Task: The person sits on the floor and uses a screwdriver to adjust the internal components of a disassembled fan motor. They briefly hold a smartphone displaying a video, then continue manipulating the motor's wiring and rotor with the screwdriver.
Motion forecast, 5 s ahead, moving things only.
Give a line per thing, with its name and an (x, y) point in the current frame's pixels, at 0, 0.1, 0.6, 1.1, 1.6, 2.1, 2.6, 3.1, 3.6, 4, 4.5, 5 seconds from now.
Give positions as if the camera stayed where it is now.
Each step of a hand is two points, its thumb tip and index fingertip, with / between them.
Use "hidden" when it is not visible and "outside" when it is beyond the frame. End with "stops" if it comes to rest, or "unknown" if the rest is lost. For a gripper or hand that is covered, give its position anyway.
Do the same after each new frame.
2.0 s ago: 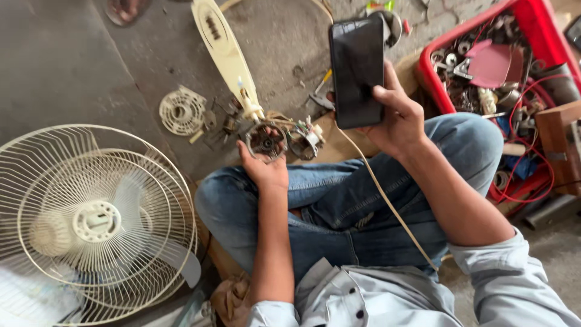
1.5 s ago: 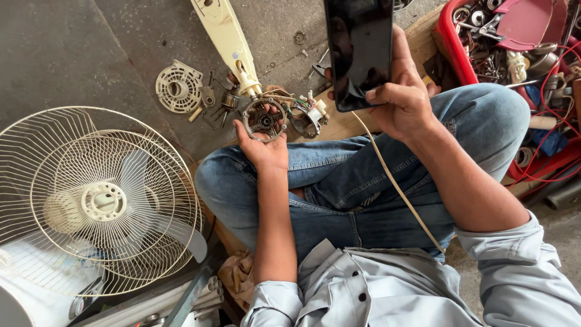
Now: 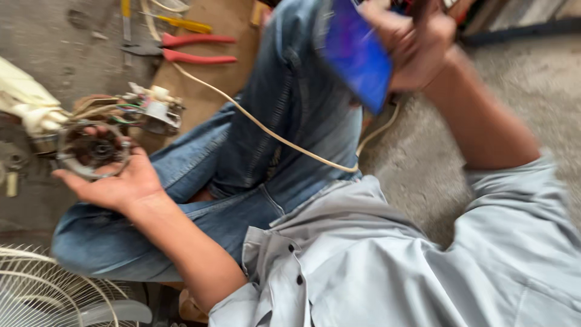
black smartphone: (356, 53) (393, 48) (388, 121) (388, 121) hidden hidden hidden hidden hidden hidden hidden hidden
round metal motor housing on cream fan arm: (93, 150) (89, 151) (113, 143) (121, 156) (119, 178) (118, 171) (125, 185) (112, 189) (117, 185) stops
short yellow-handled screwdriver: (180, 23) (180, 23) (180, 23) (180, 23) (157, 68) (133, 118) (106, 171) (113, 188) (119, 188) (118, 189) (112, 191) (108, 192)
left hand: (52, 172)/(69, 134) (47, 172)/(64, 135) (73, 161)/(85, 128) (86, 182)/(100, 150) (87, 198)/(95, 168) (83, 187)/(92, 155) (90, 202)/(104, 178) (77, 200)/(88, 183) (85, 194)/(94, 182) (83, 195)/(93, 184) (85, 194)/(95, 181) (87, 194)/(96, 183)
right hand: (418, 23)/(357, 35) (427, 32)/(392, 39) (383, 102)/(387, 102) (386, 109)/(384, 71) (165, 50)/(162, 42) (174, 45)/(170, 28) (128, 176)/(107, 163) (127, 188)/(112, 181) (134, 187)/(116, 182) (136, 188)/(115, 183) (132, 190)/(110, 188) (120, 189)/(110, 187)

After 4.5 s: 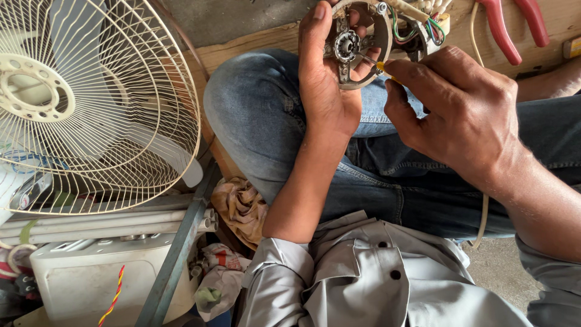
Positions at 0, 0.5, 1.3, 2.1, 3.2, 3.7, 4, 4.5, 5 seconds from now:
short yellow-handled screwdriver: (389, 71) (389, 71) (401, 74) (404, 72) (395, 69) (387, 73) (382, 74) (377, 70) (377, 67)
left hand: (319, 15)/(333, 4) (318, 16)/(330, 7) (317, 16)/(333, 9) (321, 26)/(343, 25) (317, 24)/(352, 33) (313, 28)/(340, 26) (315, 30)/(339, 35) (319, 34)/(349, 37) (319, 32)/(351, 36)
right hand: (392, 85)/(389, 62) (392, 75)/(390, 63) (401, 78)/(406, 65) (397, 68)/(387, 47) (391, 63)/(376, 51) (393, 78)/(383, 59) (390, 81)/(377, 55) stops

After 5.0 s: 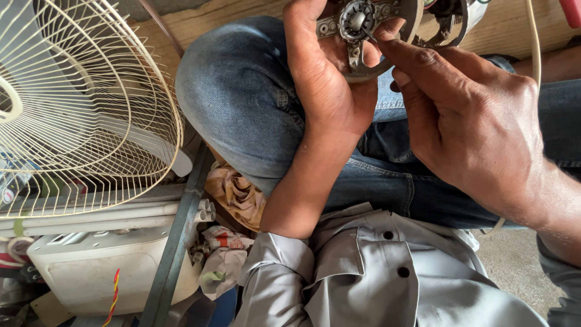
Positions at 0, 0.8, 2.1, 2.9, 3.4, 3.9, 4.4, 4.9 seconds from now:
round metal motor housing on cream fan arm: (365, 22) (347, 30) (336, 25) (337, 23) (343, 24) stops
short yellow-handled screwdriver: (386, 49) (378, 72) (372, 9) (408, 40) (409, 37) (414, 34) (412, 35) (401, 32)
left hand: (311, 4)/(352, 8) outside outside outside outside outside/(340, 22) outside (297, 2)/outside
right hand: (405, 72)/(385, 36) (374, 82)/(361, 47) outside (418, 56)/(418, 20) (394, 53)/(393, 20) (397, 46)/(387, 19) (401, 44)/(389, 20) (393, 45)/(383, 18)

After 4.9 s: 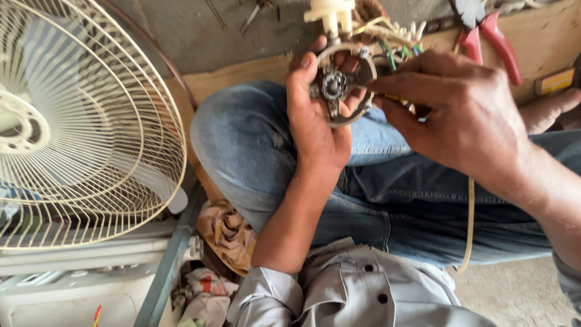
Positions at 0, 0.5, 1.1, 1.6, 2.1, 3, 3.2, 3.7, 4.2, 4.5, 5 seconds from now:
round metal motor housing on cream fan arm: (341, 84) (341, 83) (339, 81) (337, 78) (332, 87) (336, 100) (347, 91) (334, 84) (350, 56) (351, 59) (353, 73)
short yellow-handled screwdriver: (386, 94) (390, 94) (387, 91) (369, 93) (390, 105) (384, 137) (580, 308) hidden hidden hidden hidden
left hand: (305, 64)/(320, 40) (303, 59)/(321, 36) (300, 58)/(320, 35) (301, 54)/(318, 32) (291, 64)/(311, 41) (289, 80)/(328, 60) (300, 70)/(335, 51) (282, 59)/(328, 48) (296, 24)/(336, 8) (295, 27)/(332, 10) (303, 42)/(340, 24)
right hand: (380, 103)/(373, 84) (383, 102)/(376, 77) (381, 101)/(376, 78) (368, 101)/(363, 89) (374, 115)/(372, 99) (406, 154)/(404, 123) outside (560, 278)/(546, 198) (509, 218)/(503, 144) (501, 183)/(504, 109) (496, 148)/(509, 74)

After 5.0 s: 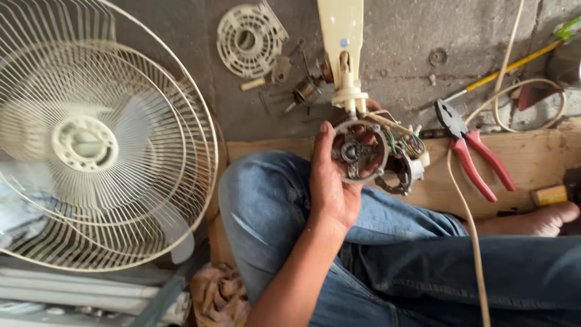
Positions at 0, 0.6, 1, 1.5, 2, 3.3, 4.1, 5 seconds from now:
round metal motor housing on cream fan arm: (357, 152) (347, 132) (350, 151) (345, 154) (344, 155) (347, 149) stops
short yellow-handled screwdriver: hidden hidden (434, 149) (384, 169) (384, 136) (399, 152) (382, 154) (372, 157)
left hand: (326, 127)/(351, 122) (310, 114)/(335, 110) (315, 126)/(340, 121) (309, 128)/(337, 122) (310, 131)/(335, 123) (367, 158)/(334, 123) (360, 147)/(336, 123) (357, 148)/(334, 125)
right hand: (455, 209)/(460, 164) (483, 223)/(495, 177) (430, 175)/(434, 120) (372, 177)/(377, 157) (371, 149)/(382, 123) (395, 162)/(396, 139) (374, 160)/(375, 145) (364, 162)/(364, 152)

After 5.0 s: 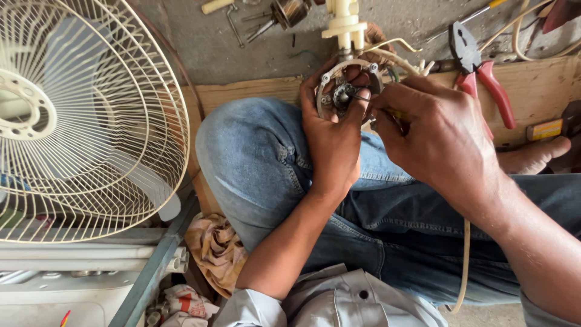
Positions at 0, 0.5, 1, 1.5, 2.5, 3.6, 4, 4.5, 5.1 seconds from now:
round metal motor housing on cream fan arm: (349, 94) (350, 94) (350, 91) (348, 92) (353, 96) (352, 90) (355, 95) (353, 94) (364, 94)
short yellow-handled screwdriver: (390, 109) (399, 108) (389, 106) (389, 108) (398, 104) (360, 125) (429, 98) (433, 63) (396, 61)
left hand: (366, 93)/(337, 62) (366, 91)/(339, 63) (366, 88)/(338, 60) (365, 88)/(337, 62) (374, 100)/(341, 61) (358, 91)/(338, 59) (371, 95)/(341, 60) (345, 91)/(333, 64) (364, 100)/(347, 71)
right hand: (379, 115)/(380, 103) (389, 111)/(388, 97) (380, 110)/(381, 99) (378, 109)/(379, 100) (391, 117)/(390, 95) (363, 143)/(349, 119) (421, 104)/(430, 82) (403, 75)/(425, 55) (373, 97)/(399, 74)

